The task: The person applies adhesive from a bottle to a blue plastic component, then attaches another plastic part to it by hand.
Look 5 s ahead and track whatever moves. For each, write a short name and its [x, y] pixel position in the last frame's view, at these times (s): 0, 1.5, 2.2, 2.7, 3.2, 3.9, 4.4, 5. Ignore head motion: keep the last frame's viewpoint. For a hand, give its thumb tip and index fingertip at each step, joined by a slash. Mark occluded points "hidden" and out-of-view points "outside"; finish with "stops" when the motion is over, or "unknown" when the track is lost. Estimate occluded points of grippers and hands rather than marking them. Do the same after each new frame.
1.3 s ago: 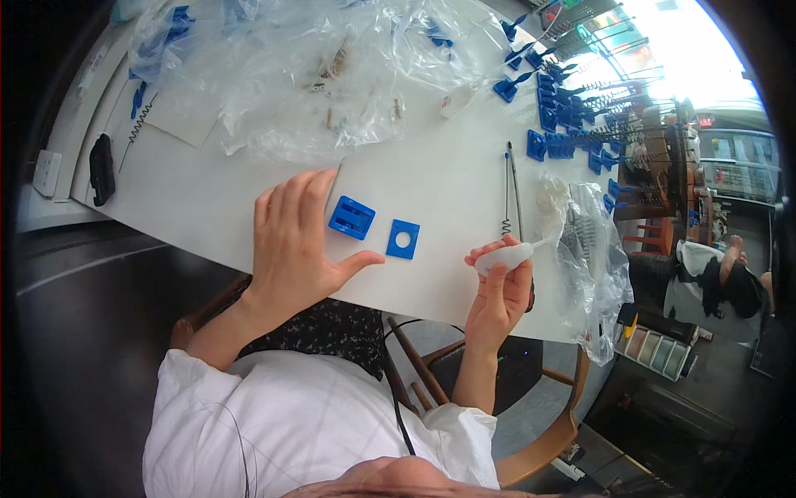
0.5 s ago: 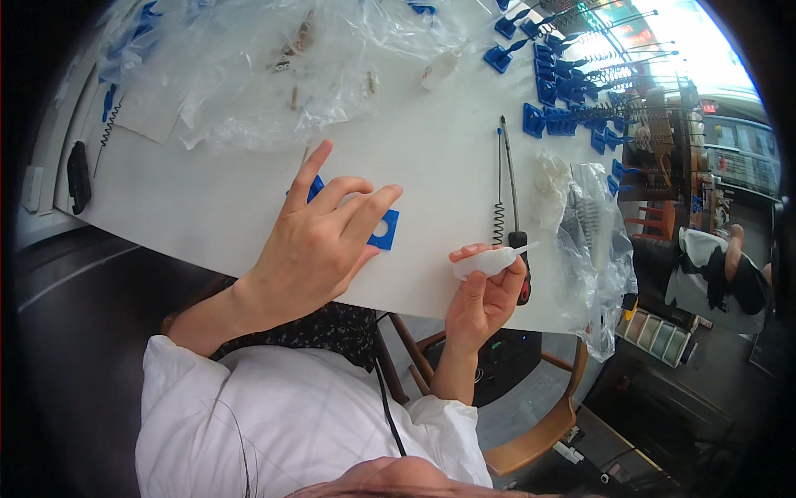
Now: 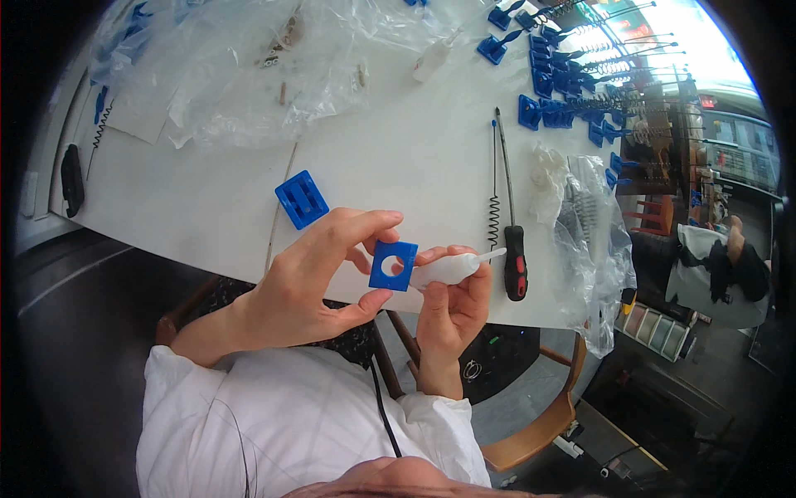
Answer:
white glue bottle: [448, 270] [462, 230] [420, 248] [420, 251] [432, 253] [431, 252] [471, 243] [487, 244]
flat blue plate with round hole: [393, 265] [334, 284] [341, 326] [348, 337] [349, 339] [350, 328] [351, 319] [352, 309]
left hand: [378, 291]/[400, 217] [297, 273]/[353, 238] [304, 308]/[367, 295] [309, 321]/[371, 305] [310, 322]/[375, 309] unknown
right hand: [432, 290]/[451, 250] [487, 230]/[469, 205] [459, 218]/[414, 221] [460, 215]/[413, 223] [475, 221]/[422, 223] [473, 218]/[421, 222] [517, 222]/[471, 214] [528, 236]/[488, 223]

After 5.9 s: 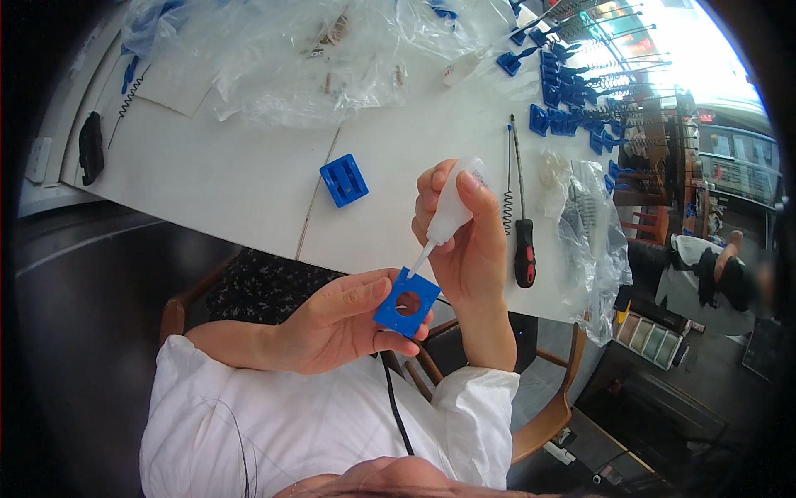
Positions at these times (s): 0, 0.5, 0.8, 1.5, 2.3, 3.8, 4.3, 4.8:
white glue bottle: [451, 209] [452, 207] [476, 206] [467, 294] [466, 299] [466, 307] [468, 314] [466, 315]
flat blue plate with round hole: [407, 303] [405, 300] [404, 292] [393, 260] [395, 264] [395, 267] [387, 257] [381, 255]
left hand: [375, 272]/[425, 290] [374, 270]/[423, 283] [368, 260]/[420, 278] [364, 275]/[402, 217] [367, 282]/[405, 221] [361, 283]/[404, 219] [347, 269]/[402, 219] [341, 271]/[392, 213]
right hand: [471, 171]/[437, 186] [468, 175]/[435, 184] [506, 183]/[465, 183] [494, 315]/[495, 271] [490, 321]/[490, 274] [489, 332]/[495, 282] [501, 327]/[491, 289] [490, 332]/[489, 291]

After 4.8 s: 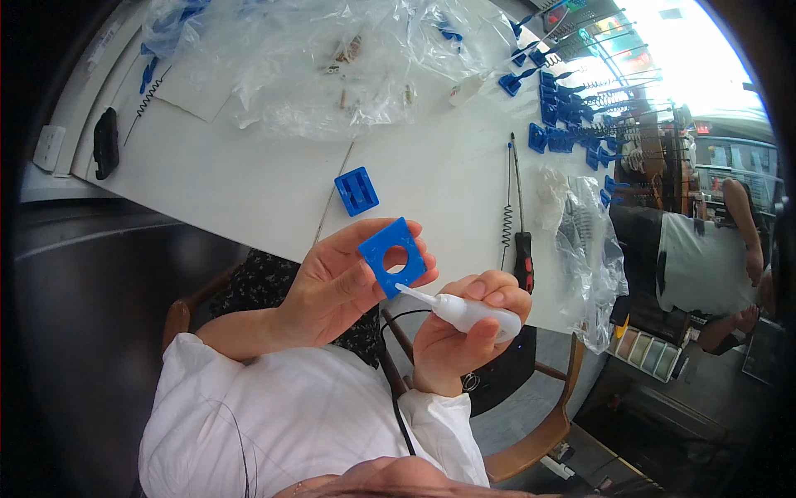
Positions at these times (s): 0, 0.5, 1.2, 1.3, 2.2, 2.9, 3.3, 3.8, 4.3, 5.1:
white glue bottle: [470, 315] [474, 319] [491, 299] [488, 303] [488, 309] [494, 306] [509, 222] [477, 153] [469, 138] [469, 138]
flat blue plate with round hole: [393, 258] [393, 257] [393, 256] [391, 257] [395, 257] [394, 258] [391, 266] [377, 254] [381, 251] [443, 269]
right hand: [493, 329]/[491, 294] [499, 334]/[495, 297] [525, 311]/[505, 284] [525, 311]/[506, 284] [511, 323]/[512, 292] [521, 318]/[512, 289] [528, 240]/[523, 214] [466, 160]/[482, 141] [480, 193]/[502, 171] [457, 292]/[419, 249]

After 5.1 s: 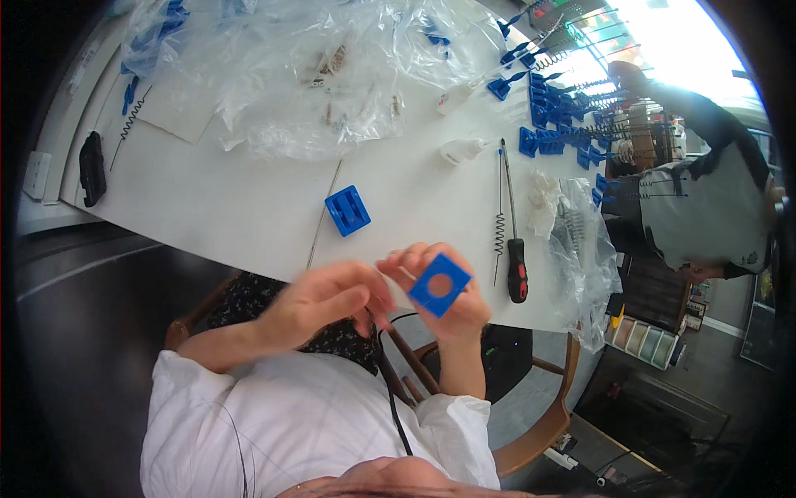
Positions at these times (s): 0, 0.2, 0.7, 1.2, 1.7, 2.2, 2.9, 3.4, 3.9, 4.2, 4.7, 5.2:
flat blue plate with round hole: [439, 285] [463, 257] [417, 234] [414, 258] [392, 274] [392, 274] [391, 275] [391, 275] [389, 275] [388, 275] [383, 272] [357, 262]
blue slotted plastic base: [347, 210] [347, 210] [364, 222] [375, 261] [376, 268] [376, 269] [377, 269] [377, 270] [376, 270] [374, 270] [371, 268] [347, 252]
left hand: [355, 281]/[382, 275] [322, 228]/[347, 180] [345, 247]/[370, 202] [366, 296]/[374, 226] [370, 302]/[378, 235] unknown
right hand: [454, 307]/[415, 266] [481, 275]/[452, 236] [408, 261]/[426, 216] [407, 283]/[428, 240] [386, 299]/[403, 260] unknown

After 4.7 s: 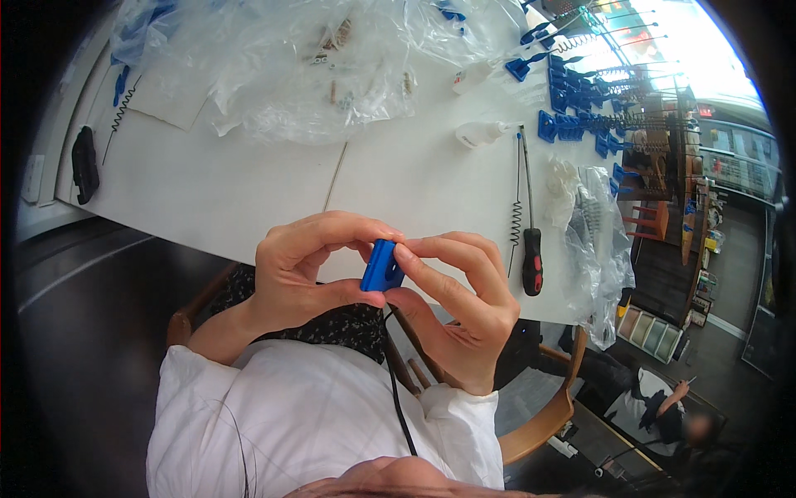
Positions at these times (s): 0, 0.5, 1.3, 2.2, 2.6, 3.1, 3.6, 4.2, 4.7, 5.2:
flat blue plate with round hole: [391, 269] [362, 258] [356, 298] [362, 294] [377, 287] [385, 300] [409, 287] [416, 302] [406, 310] [398, 300]
blue slotted plastic base: [378, 265] [350, 247] [350, 286] [354, 283] [382, 274] [391, 287] [412, 274] [419, 292] [397, 303] [385, 295]
left hand: [381, 304]/[387, 231] [349, 285]/[358, 215] [333, 338]/[347, 266] [341, 332]/[356, 256] [372, 295]/[377, 244] [374, 291]/[379, 273] [386, 285]/[398, 264] [395, 301]/[413, 288] [387, 310]/[419, 264] [374, 309]/[398, 257]
right hand: [391, 295]/[403, 252] [409, 285]/[430, 228] [383, 309]/[382, 284] [389, 298]/[389, 283] [391, 301]/[411, 286] [398, 308]/[418, 296] [403, 299]/[427, 275] [424, 294]/[437, 279] [413, 306]/[440, 272] [377, 321]/[410, 271]

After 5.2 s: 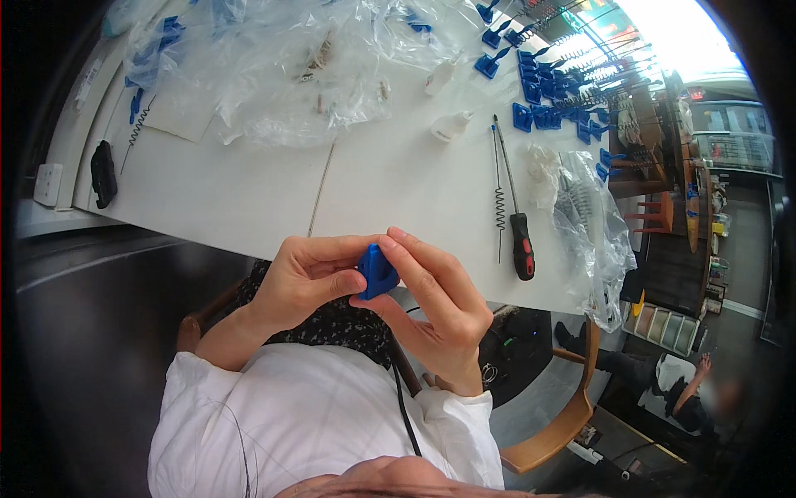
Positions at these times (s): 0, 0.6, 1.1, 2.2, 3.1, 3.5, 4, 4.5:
flat blue plate with round hole: [383, 275] [383, 281] [383, 279] [364, 258] [361, 271] [368, 297] [360, 270] [368, 255]
blue slotted plastic base: [371, 270] [371, 274] [371, 273] [361, 249] [356, 259] [361, 285] [358, 258] [362, 248]
left hand: [361, 284]/[383, 239] [364, 290]/[386, 233] [363, 292]/[384, 235] [335, 259]/[384, 230] [330, 275]/[376, 231] [344, 308]/[383, 253] [335, 278]/[382, 233] [340, 260]/[381, 217]
right hand: [365, 298]/[388, 240] [365, 312]/[394, 247] [368, 311]/[394, 247] [363, 296]/[397, 221] [383, 289]/[404, 223] [374, 297]/[371, 271] [365, 308]/[386, 217] [344, 292]/[375, 228]

